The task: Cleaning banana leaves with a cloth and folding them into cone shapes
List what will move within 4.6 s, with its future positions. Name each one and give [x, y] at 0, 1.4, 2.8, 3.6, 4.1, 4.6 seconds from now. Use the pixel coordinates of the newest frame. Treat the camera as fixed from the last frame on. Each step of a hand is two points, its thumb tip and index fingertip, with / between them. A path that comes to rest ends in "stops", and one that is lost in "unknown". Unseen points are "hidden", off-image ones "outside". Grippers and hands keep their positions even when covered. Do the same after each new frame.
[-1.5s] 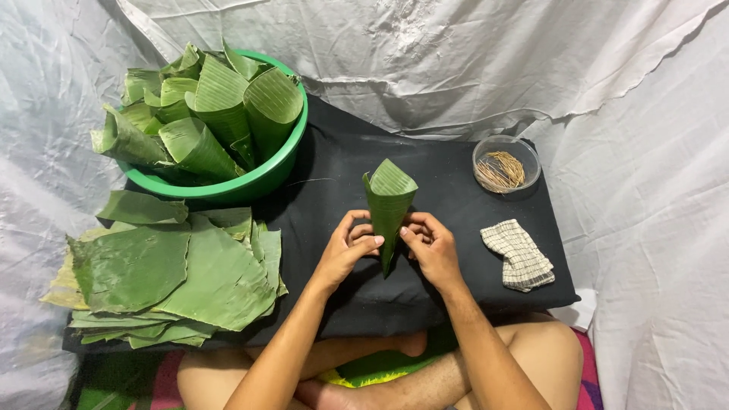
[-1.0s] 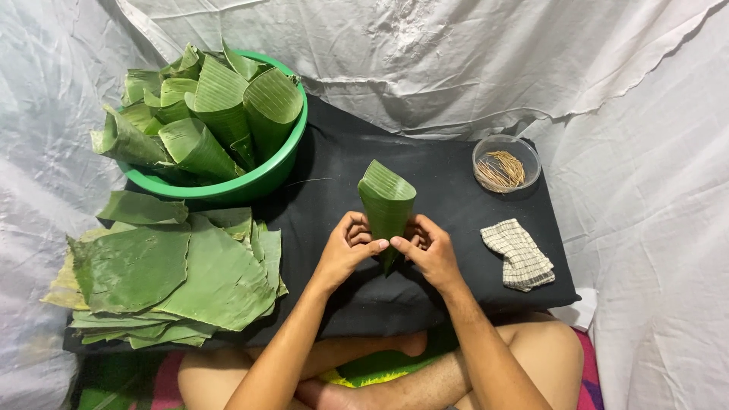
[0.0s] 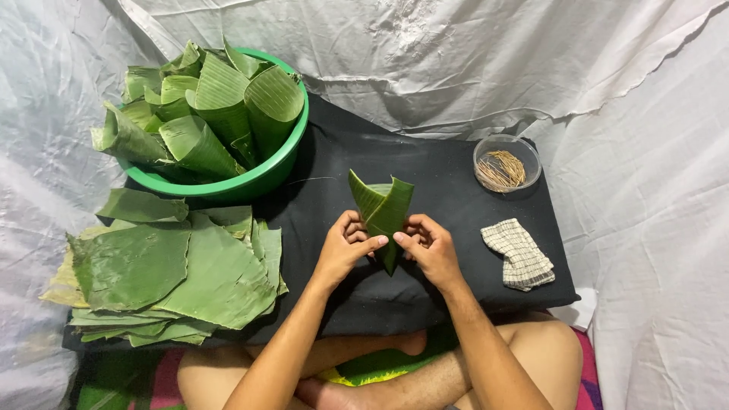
green banana leaf cone: [385, 214] [388, 209] [381, 207] [397, 211] [392, 197] [391, 199]

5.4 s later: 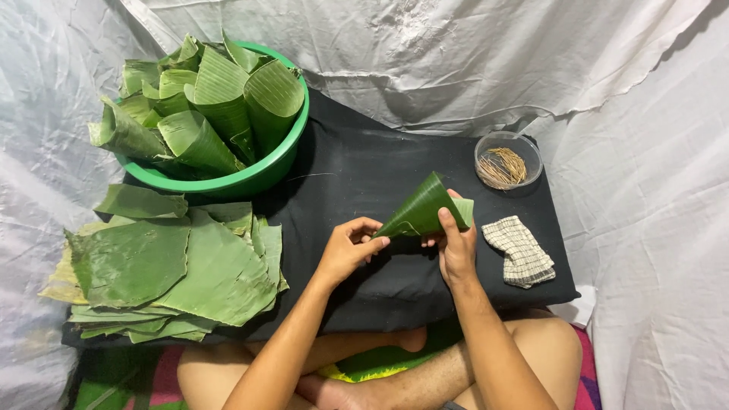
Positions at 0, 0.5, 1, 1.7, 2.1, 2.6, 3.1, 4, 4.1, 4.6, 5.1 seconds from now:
green banana leaf cone: [424, 213] [405, 203] [377, 204] [366, 212] [383, 224] [396, 237] [403, 248] [403, 254] [399, 256] [386, 229] [390, 231]
left hand: [385, 245]/[384, 231] [356, 212]/[358, 206] [358, 208]/[359, 198] [356, 210]/[346, 189] [381, 227]/[372, 197] [393, 240]/[389, 207] [394, 256]/[399, 218] [393, 262]/[398, 230] [392, 262]/[396, 229] [380, 236]/[374, 210] [383, 230]/[373, 218]
right hand: [443, 208]/[448, 192] [435, 212]/[442, 195] [392, 241]/[402, 217] [409, 222]/[408, 226] [402, 228]/[400, 217] [403, 228]/[408, 206] [418, 218]/[421, 202] [419, 217]/[424, 196] [414, 220]/[419, 199] [404, 226]/[401, 221] [410, 223]/[405, 217]

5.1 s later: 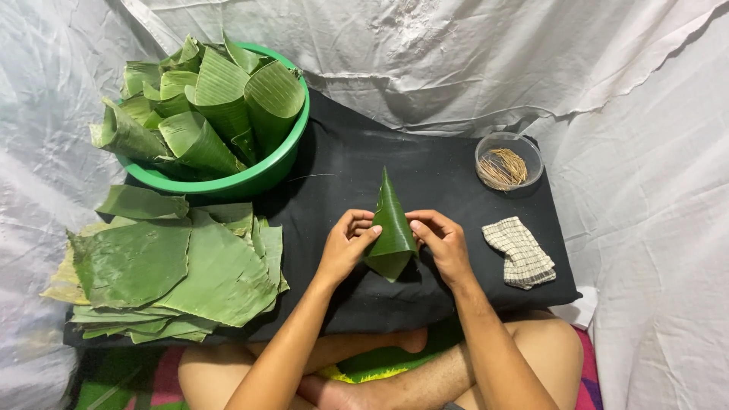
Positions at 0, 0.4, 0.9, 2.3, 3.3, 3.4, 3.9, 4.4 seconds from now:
left hand: [383, 229]/[374, 217] [377, 223]/[387, 222] [376, 231]/[385, 224] [387, 236]/[395, 233] [374, 222]/[382, 215] [373, 222]/[380, 218] [382, 235]/[390, 229] [379, 241]/[393, 218]

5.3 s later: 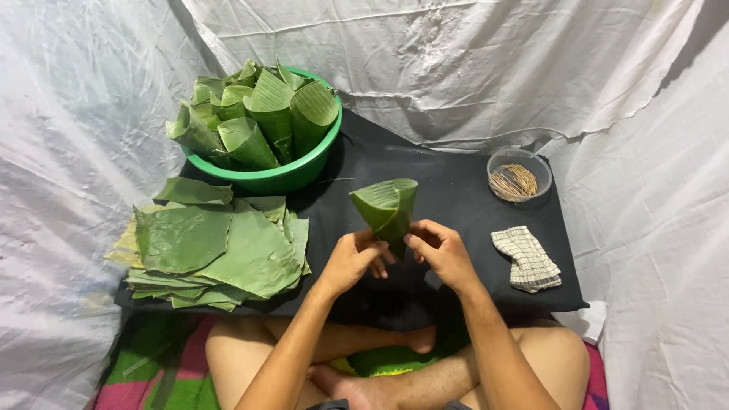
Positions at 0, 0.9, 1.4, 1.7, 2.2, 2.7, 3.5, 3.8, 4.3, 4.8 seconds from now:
green banana leaf cone: [387, 211] [379, 212] [323, 193] [279, 138] [259, 87] [274, 96] [288, 117] stops
large pale green banana leaf: [256, 254] [256, 254] [256, 254] [256, 254] [256, 254] [256, 254] [256, 254] [256, 254] [247, 219] [230, 209]
left hand: [386, 247]/[390, 246] [381, 266]/[361, 257] [325, 231]/[311, 214] [269, 177]/[269, 168] [257, 120]/[253, 125] [268, 138]/[272, 144] [239, 127]/[228, 129] [210, 162]/[204, 158] [253, 229]/[237, 200] [213, 246]/[231, 213]
right hand: [405, 238]/[405, 234] [373, 252]/[376, 238] [333, 230]/[338, 198] [301, 162]/[295, 151] [281, 107]/[278, 105] [294, 118]/[302, 112] [297, 121]/[305, 111] [280, 158]/[286, 155] [270, 217]/[273, 223] [267, 203]/[265, 209]

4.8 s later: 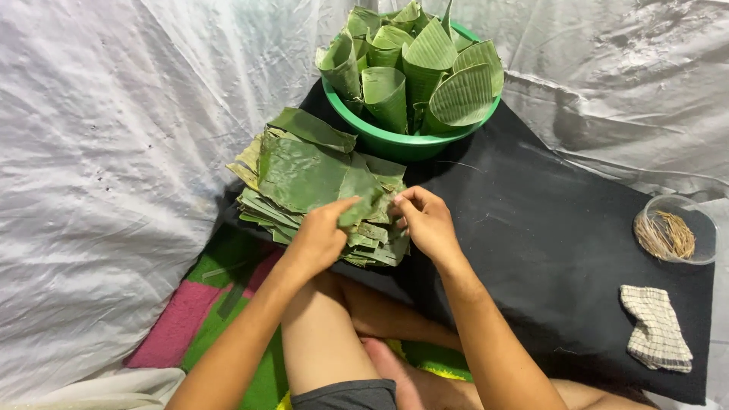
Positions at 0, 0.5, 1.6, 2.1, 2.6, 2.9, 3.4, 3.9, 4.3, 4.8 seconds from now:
yellow-green rectangular banana leaf: hidden [351, 203] [389, 212] [463, 229] [568, 279] [608, 290] [628, 281] stops
white checkered cloth: [656, 328] [656, 328] [656, 328] [656, 328] [656, 328] [656, 328] [635, 327] [542, 250] [492, 244] [550, 265]
large pale green banana leaf: [361, 197] [332, 188] [364, 200] [381, 232] stops
left hand: [333, 231]/[358, 201] [314, 187]/[309, 188] [341, 237]/[364, 203] [386, 246]/[366, 201] [466, 266]/[483, 246] [490, 275]/[509, 253] [494, 268]/[500, 248] [483, 260]/[496, 233] [477, 262]/[487, 240] [476, 263]/[490, 235]
right hand: [397, 201]/[391, 206] [394, 210]/[393, 212] [442, 223]/[444, 221] [522, 254]/[527, 247] [598, 303]/[600, 297] [632, 315]/[632, 300] [658, 354]/[663, 326] [574, 278]/[569, 249] [501, 263]/[501, 240] [562, 285]/[557, 261]

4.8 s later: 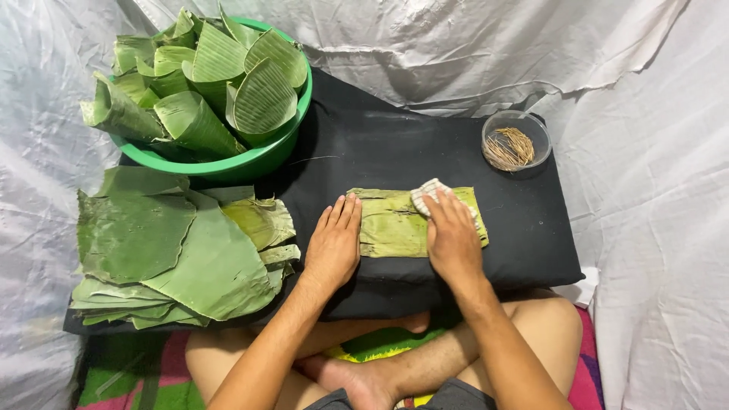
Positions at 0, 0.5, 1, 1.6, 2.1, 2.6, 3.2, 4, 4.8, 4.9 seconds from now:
white checkered cloth: [434, 197] [479, 197] [378, 202] [420, 208] [466, 206] [411, 198] [417, 216] [480, 203] [391, 227] [404, 226]
right hand: [433, 219]/[423, 199] [483, 215]/[472, 194] [388, 224]/[371, 203] [424, 230]/[409, 211] [466, 232]/[457, 207] [421, 223]/[405, 199] [421, 240]/[407, 219] [486, 224]/[473, 202] [396, 251]/[379, 232] [407, 251]/[390, 231]

